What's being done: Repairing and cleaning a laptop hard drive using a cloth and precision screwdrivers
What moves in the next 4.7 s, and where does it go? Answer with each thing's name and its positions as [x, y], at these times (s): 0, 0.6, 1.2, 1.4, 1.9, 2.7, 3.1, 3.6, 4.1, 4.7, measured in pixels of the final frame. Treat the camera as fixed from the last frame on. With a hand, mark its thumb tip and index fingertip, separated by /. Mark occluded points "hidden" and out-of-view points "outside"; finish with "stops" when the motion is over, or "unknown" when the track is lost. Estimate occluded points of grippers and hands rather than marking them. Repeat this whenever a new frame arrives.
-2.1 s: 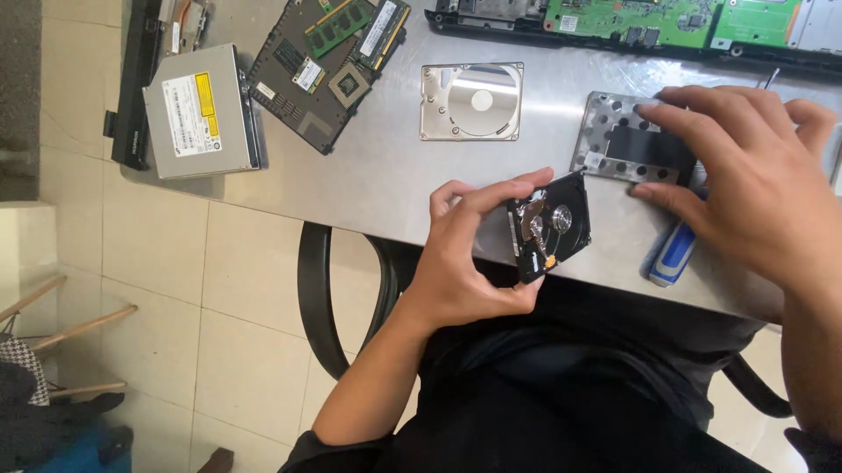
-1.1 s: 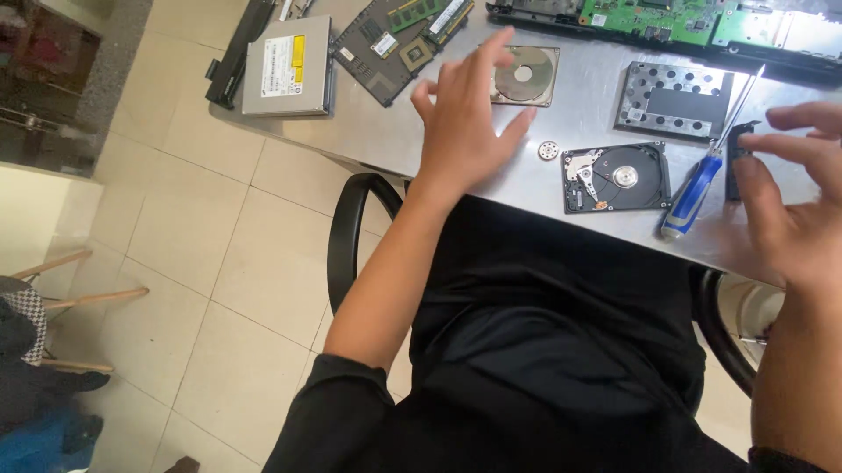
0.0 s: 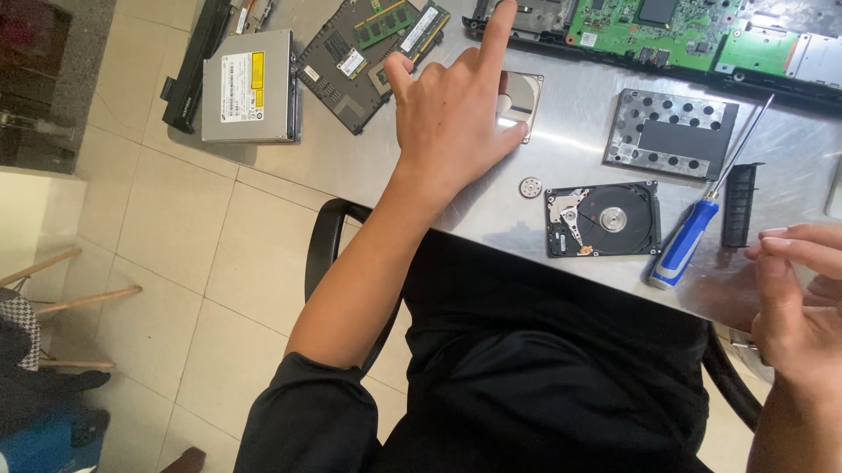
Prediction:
mirror-like disk platter: [513, 102] [515, 105] [514, 102] [516, 100] [516, 95] [517, 94] [520, 93] [523, 95] [519, 92] [567, 129]
left hand: [523, 123]/[508, 3] [510, 130]/[515, 7] [508, 136]/[516, 37] [507, 132]/[500, 68] [502, 125]/[490, 88] [505, 130]/[499, 63] [500, 126]/[522, 69] [506, 123]/[520, 75] [510, 121]/[526, 69] [567, 165]/[598, 81]
right hand: [776, 251]/[770, 250] [767, 250]/[769, 251] [760, 256]/[758, 254] [759, 258]/[754, 251] [764, 261]/[759, 250] [759, 256]/[760, 250] [760, 256]/[763, 248] [763, 256]/[764, 250] [762, 254]/[764, 248] [765, 247]/[763, 251]

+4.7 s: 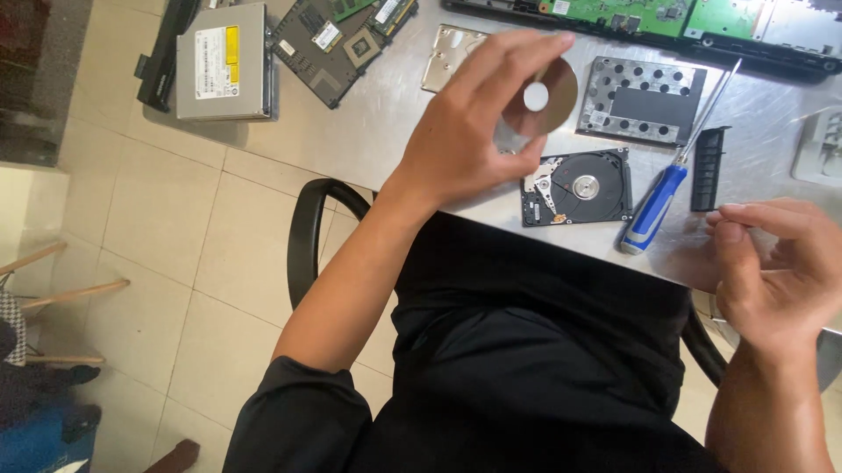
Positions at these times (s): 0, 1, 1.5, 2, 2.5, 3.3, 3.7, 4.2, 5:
open black hard drive body: [575, 188] [585, 187] [584, 185] [584, 183] [582, 182] [581, 192] [585, 184] [586, 180] [595, 180]
mirror-like disk platter: [537, 96] [599, 185] [597, 182] [596, 185] [596, 186] [594, 197] [597, 186] [601, 174] [612, 188]
blue-handled screwdriver: [668, 181] [668, 181] [668, 181] [668, 181] [668, 181] [668, 181] [668, 181] [668, 181] [754, 207]
left hand: [539, 134]/[560, 40] [598, 226]/[632, 128] [599, 224]/[632, 121] [602, 222]/[630, 127] [603, 230]/[623, 130] [581, 234]/[624, 140] [584, 225]/[629, 137] [597, 200]/[615, 114] [604, 228]/[630, 140]
right hand: [732, 212]/[731, 217] [684, 203]/[698, 207] [628, 215]/[637, 215] [632, 223]/[641, 216] [608, 225]/[624, 199] [592, 238]/[629, 170] [607, 231]/[648, 169] [716, 213]/[766, 176] [755, 246]/[806, 183]

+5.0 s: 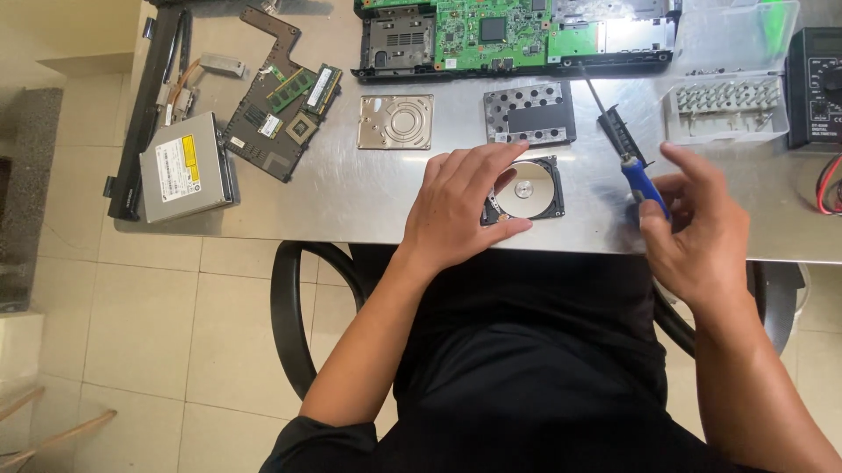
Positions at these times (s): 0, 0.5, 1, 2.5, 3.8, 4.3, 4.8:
right hand: [652, 207]/[665, 149] [670, 199]/[659, 162] [649, 196]/[655, 168] [733, 74]/[725, 71] [722, 75]/[719, 75] [717, 75]/[715, 75] [704, 77]/[711, 78]

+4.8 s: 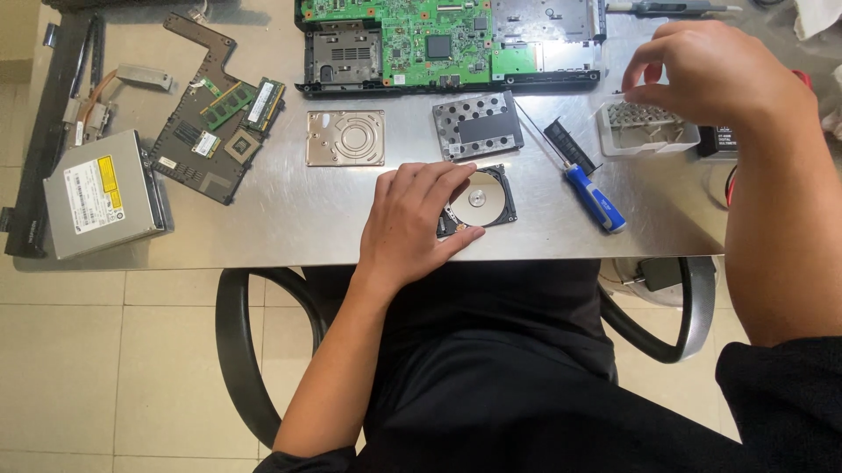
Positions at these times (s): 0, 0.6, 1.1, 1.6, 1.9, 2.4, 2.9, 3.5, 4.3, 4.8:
silver hard drive cover: [346, 138] [346, 138] [346, 138] [346, 138] [346, 138] [346, 138] [346, 138] [346, 138] [347, 155] [414, 212]
tiny dark screw: hidden hidden hidden hidden [629, 89] [565, 155] [525, 179] [520, 193] stops
left hand: [479, 230]/[471, 167] [479, 230]/[471, 167] [476, 229]/[472, 167] [477, 228]/[471, 167] [479, 229]/[472, 166] [480, 232]/[471, 163] [481, 231]/[473, 164] [478, 238]/[473, 162] [375, 180]/[368, 157] [394, 192]/[390, 165]
right hand: [628, 95]/[633, 96] [645, 79]/[644, 83] [655, 79]/[666, 68] [634, 80]/[648, 78] [634, 83]/[633, 80] [569, 152]/[574, 146] [537, 181]/[529, 175] [543, 178]/[538, 149] [594, 177]/[591, 173] [565, 226]/[583, 214]

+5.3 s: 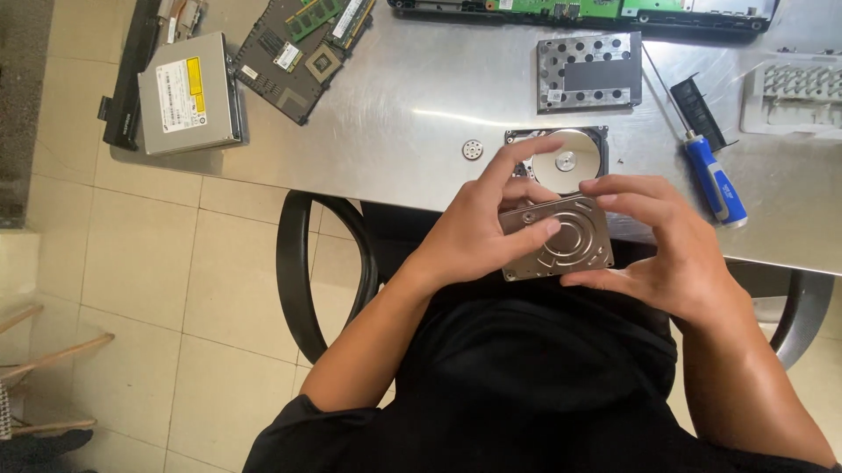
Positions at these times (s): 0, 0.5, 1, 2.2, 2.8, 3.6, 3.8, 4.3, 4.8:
silver hard drive cover: [556, 236] [587, 213] [580, 230] [595, 232] [590, 239] [557, 159] stops
left hand: [555, 226]/[561, 145] [548, 269]/[530, 176] [556, 283]/[530, 188] [555, 279]/[534, 191] [549, 288]/[529, 200] [528, 201]/[506, 130] [524, 202]/[507, 132] [526, 202]/[515, 120] [529, 203]/[514, 123]
right hand: [569, 287]/[605, 200] [600, 270]/[664, 185] [585, 281]/[618, 204] [609, 289]/[655, 205] [597, 295]/[641, 218] [561, 198]/[598, 118] [560, 201]/[588, 129] [565, 199]/[583, 141] [563, 201]/[575, 146]

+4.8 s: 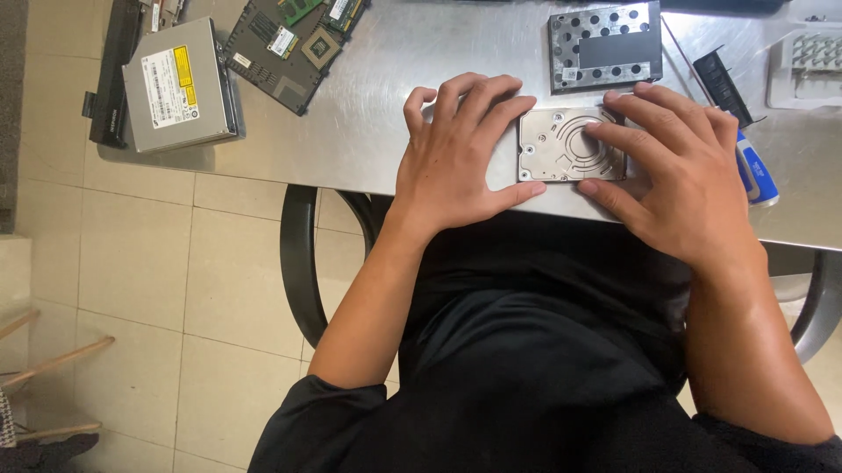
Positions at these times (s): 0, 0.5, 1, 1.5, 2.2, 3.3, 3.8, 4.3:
open black hard drive body: [568, 151] [568, 151] [568, 151] [568, 151] [568, 151] [568, 151] [585, 139] [585, 142]
silver hard drive cover: [571, 145] [571, 147] [569, 140] [425, 69] [433, 68] [444, 65] stops
small round metal spindle clamp: [484, 134] [484, 134] [484, 134] [484, 134] [502, 219] [581, 190] [584, 144] [586, 143]
left hand: [542, 190]/[526, 105] [545, 193]/[529, 103] [548, 188]/[525, 111] [438, 109]/[375, 75] [441, 112]/[381, 66] [588, 202]/[584, 178] [592, 154]/[592, 126] [591, 165]/[589, 141]
right hand: [579, 186]/[592, 127] [578, 188]/[596, 117] [587, 189]/[624, 90] [547, 159]/[558, 150] [504, 213]/[506, 206] [589, 197]/[593, 192] [625, 172]/[635, 148] [717, 184]/[783, 160]

